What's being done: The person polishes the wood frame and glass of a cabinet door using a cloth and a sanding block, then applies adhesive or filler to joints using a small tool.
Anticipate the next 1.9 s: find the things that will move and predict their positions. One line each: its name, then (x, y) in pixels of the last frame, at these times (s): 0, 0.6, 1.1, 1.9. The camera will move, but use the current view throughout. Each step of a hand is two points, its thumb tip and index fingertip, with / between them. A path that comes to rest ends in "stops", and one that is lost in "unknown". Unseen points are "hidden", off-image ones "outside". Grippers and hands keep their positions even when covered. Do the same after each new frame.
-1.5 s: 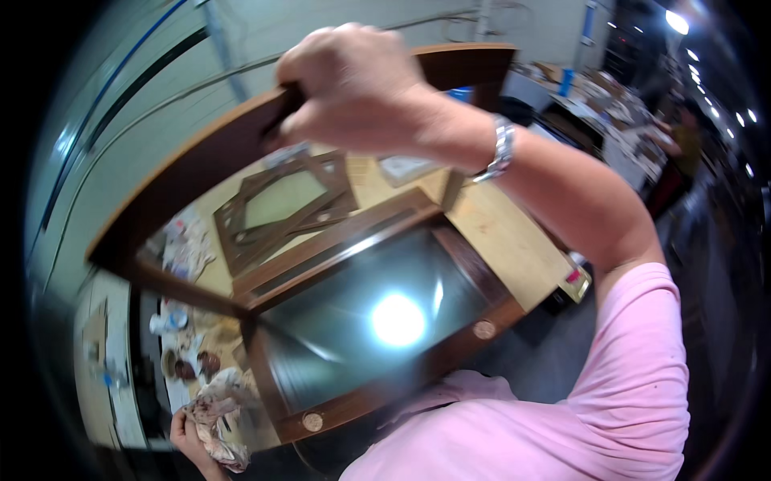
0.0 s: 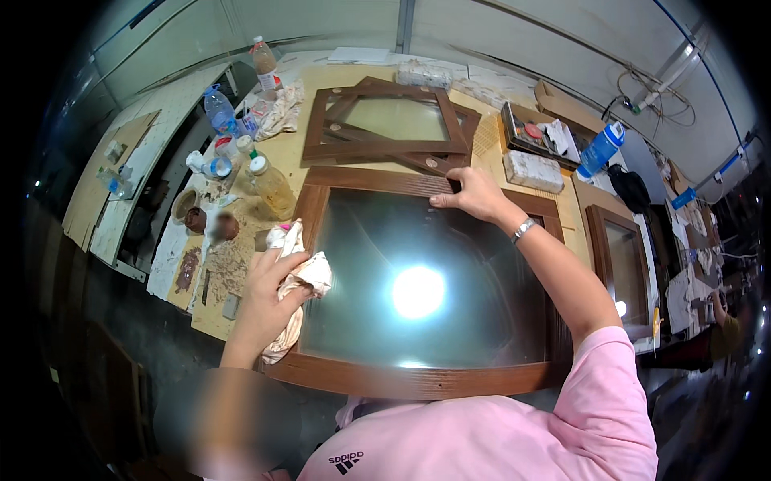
stained white cloth: (294, 286) (301, 238) (351, 272) (550, 333)
left hand: (308, 303)/(305, 270) (299, 236)/(311, 228) (391, 312)/(414, 301) (519, 383)/(550, 369)
right hand: (433, 203)/(454, 190) (431, 203)/(453, 190) (427, 204)/(449, 191) (538, 262)/(535, 264)

